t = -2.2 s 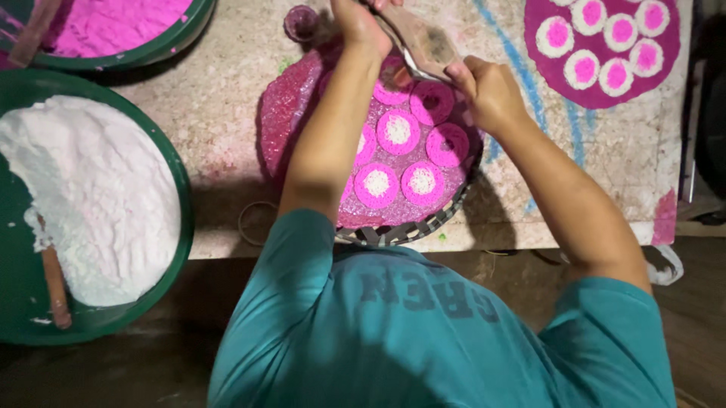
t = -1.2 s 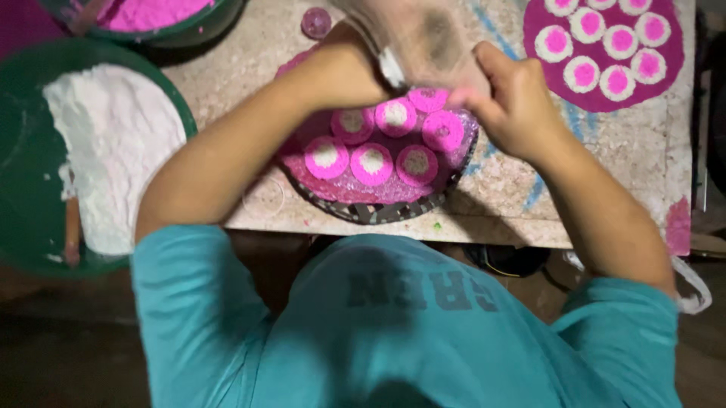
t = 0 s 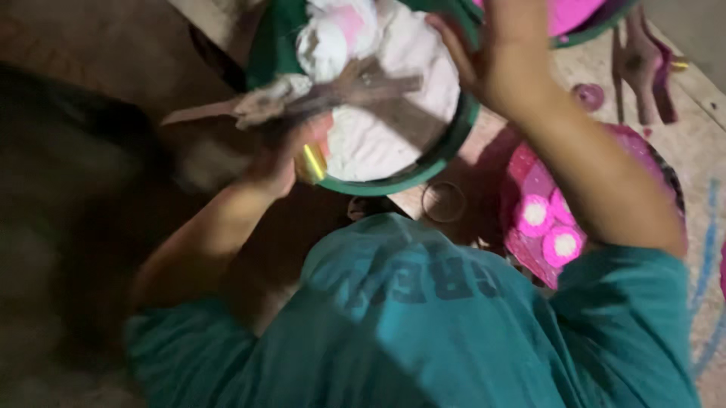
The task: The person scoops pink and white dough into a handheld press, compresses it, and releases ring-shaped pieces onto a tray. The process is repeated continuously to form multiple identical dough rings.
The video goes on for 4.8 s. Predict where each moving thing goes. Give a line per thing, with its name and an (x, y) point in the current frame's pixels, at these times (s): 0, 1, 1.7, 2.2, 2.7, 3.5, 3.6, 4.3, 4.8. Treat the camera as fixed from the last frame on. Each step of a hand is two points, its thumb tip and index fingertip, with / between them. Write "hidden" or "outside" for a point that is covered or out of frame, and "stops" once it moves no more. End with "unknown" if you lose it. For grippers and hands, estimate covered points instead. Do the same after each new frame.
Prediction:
wooden dough press with brass barrel and white plunger: (306, 96) (260, 60) (286, 56) (329, 79) (324, 54) (347, 28) (346, 28) (353, 68) (335, 51)
wooden spatula for white dough: (322, 83) (351, 17) (392, 117) (397, 102) (413, 94) (391, 102) (424, 101) (432, 79) (379, 47)
left hand: (314, 138)/(324, 147) (283, 76)/(276, 64) (304, 63)/(285, 27) (338, 107)/(339, 58) (348, 74)/(332, 30) (364, 42)/outside (360, 33)/outside (356, 90)/(355, 32) (352, 64)/(334, 13)

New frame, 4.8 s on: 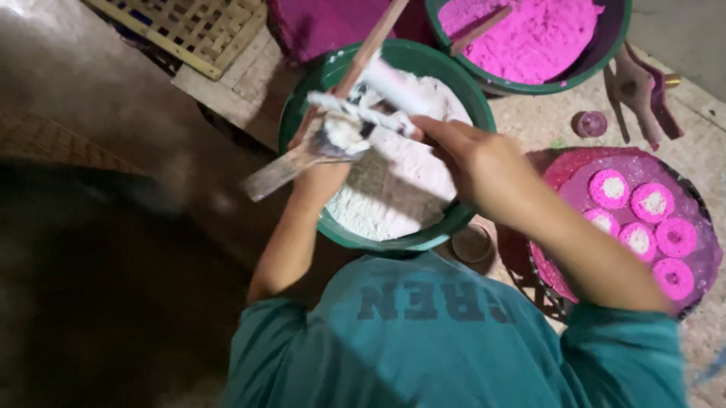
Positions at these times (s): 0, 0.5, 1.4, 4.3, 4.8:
wooden dough press with brass barrel and white plunger: (343, 127) (353, 97) (509, 243) (661, 258) (723, 219)
wooden spatula for white dough: (391, 124) (400, 117) (376, 169) stops
left hand: (361, 135)/(336, 95) (358, 109)/(338, 61) (531, 269)/(548, 234) unknown
right hand: (442, 154)/(419, 122) (419, 144)/(412, 117) (688, 285)/outside outside/(707, 322) outside

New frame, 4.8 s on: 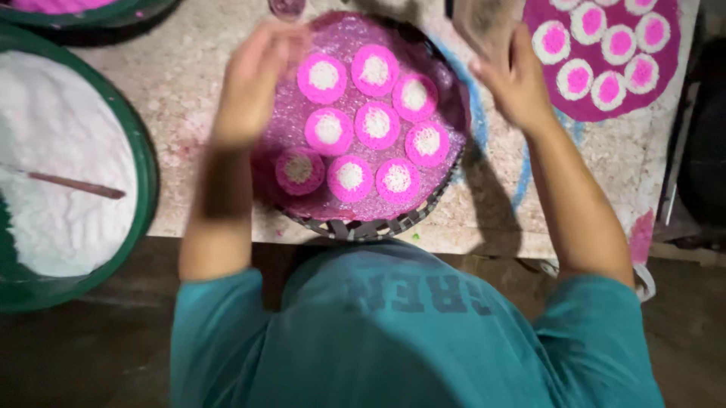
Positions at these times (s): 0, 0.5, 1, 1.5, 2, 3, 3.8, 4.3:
wooden dough press with brass barrel and white plunger: (485, 23) (448, 2) (452, 8) (452, 8) (452, 8) (452, 8) (522, 18) (590, 109)
purple mesh mat with pink dough rings: (369, 122) (369, 122) (367, 119) (444, 131) (623, 156) (590, 127) stops
thin white guide ring: (236, 205) (236, 205) (236, 205) (236, 205) (236, 205) (236, 205) (255, 211) (322, 173)
left hand: (288, 47)/(305, 39) (273, 135)/(263, 114) (281, 139)/(281, 114) (370, 125)/(390, 94) (582, 111)/(609, 94) (369, 180)/(366, 156) (236, 210)/(224, 210) (280, 157)/(249, 141)
right hand: (475, 71)/(494, 47) (453, 53)/(491, 16) (456, 93)/(467, 80) (556, 135)/(559, 136) outside (535, 122)/(545, 105) (512, 73)/(534, 43) (513, 177)/(552, 140)

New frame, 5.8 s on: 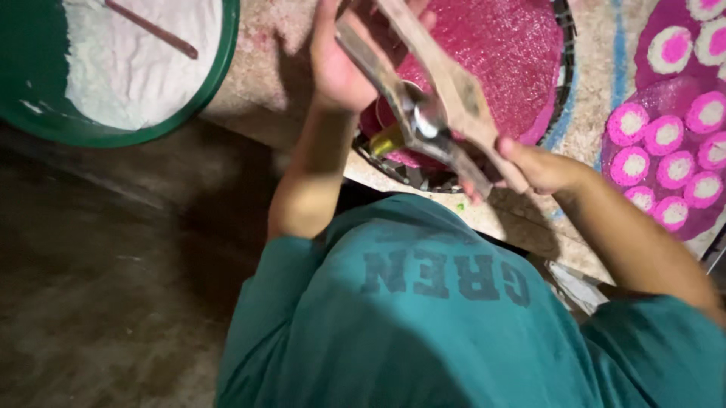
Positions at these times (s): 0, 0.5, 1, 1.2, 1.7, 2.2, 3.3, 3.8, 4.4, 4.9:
wooden dough press with brass barrel and white plunger: (437, 108) (423, 75) (432, 65) (418, 57) (465, 62) (592, 70) (440, 48) (407, 28) (396, 18) (548, 1)
thin white guide ring: (400, 105) (400, 105) (400, 105) (400, 105) (400, 105) (397, 96) (394, 68) (392, 54) (392, 54) (384, 44)
left hand: (338, 4)/outside outside unknown
right hand: (511, 141)/(461, 159) (477, 76)/(472, 130) (468, 80)/(485, 99) (451, 76)/(459, 85) (522, 79)/(520, 115) (651, 122)/(571, 119) (488, 40)/(474, 93) (451, 25)/(475, 68) (433, 22)/(450, 52) (608, 33)/(563, 75)

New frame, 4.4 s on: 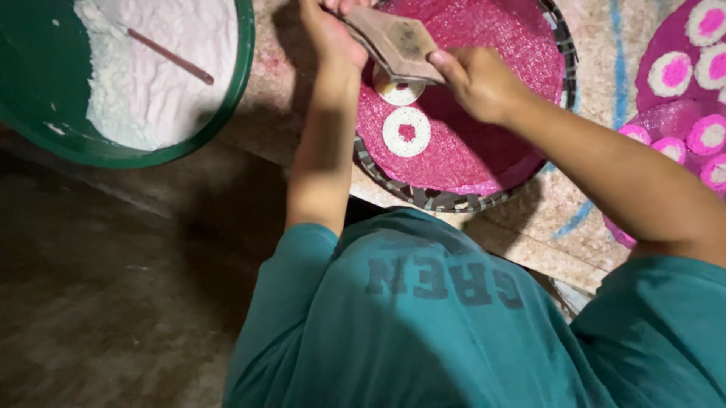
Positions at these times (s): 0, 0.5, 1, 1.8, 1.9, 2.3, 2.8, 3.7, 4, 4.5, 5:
wooden dough press with brass barrel and white plunger: (399, 48) (544, 35) (611, 107) (455, 358) (457, 358) (395, 234) (26, 157) outside outside outside outside
wooden spatula for white dough: (165, 53) (165, 53) (165, 53) (165, 53) (165, 53) (165, 53) (165, 53) outside (83, 42) (25, 38) (10, 41)
thin white guide ring: (398, 82) (389, 73) (418, 23) (440, 13) stops
left hand: outside/(326, 7) (411, 88)/(369, 25) (443, 59)/outside (457, 350)/(456, 321) (434, 347)/(447, 316) (339, 245)/(385, 228) (89, 169)/(111, 161) outside outside (0, 80)/outside (18, 70)/outside
right hand: (436, 56)/(452, 82) (601, 66)/(560, 103) (622, 166)/(565, 161) (524, 394)/(533, 351) (538, 404)/(552, 361) (609, 212)/(618, 215) (203, 106)/(161, 58) outside (68, 54)/(73, 47) outside outside

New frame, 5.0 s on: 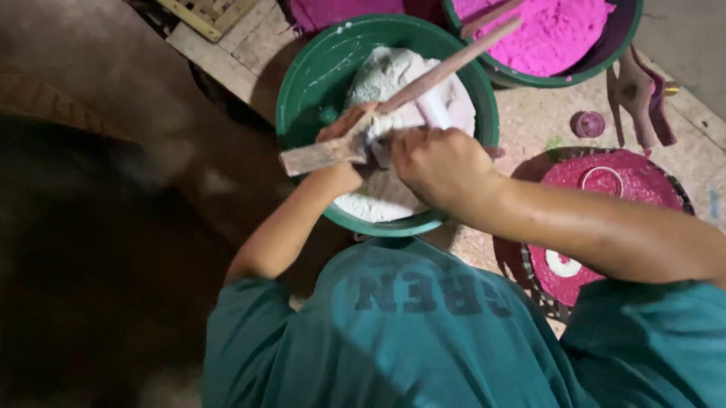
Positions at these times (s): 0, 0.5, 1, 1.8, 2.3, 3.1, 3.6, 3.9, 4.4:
wooden dough press with brass barrel and white plunger: (369, 142) (344, 97) (348, 87) (380, 139) (351, 121) (316, 103) (315, 97) (286, 90) (526, 220)
wooden spatula for white dough: (442, 147) (394, 144) (397, 144) (464, 145) (395, 120) (469, 74) (430, 67) (416, 96) (402, 133)
left hand: (381, 149)/(377, 112) (361, 97)/(334, 65) (367, 93)/(338, 43) (385, 157)/(380, 102) (366, 122)/(332, 77) (333, 134)/(333, 110) (341, 134)/(350, 92) (325, 111)/(327, 84) (515, 255)/(531, 208)
right hand: (416, 159)/(417, 144) (413, 167)/(402, 135) (424, 168)/(413, 147) (433, 163)/(431, 152) (423, 148)/(403, 111) (489, 97)/(483, 67) (445, 88)/(438, 65) (426, 129)/(414, 119) (692, 219)/(717, 142)

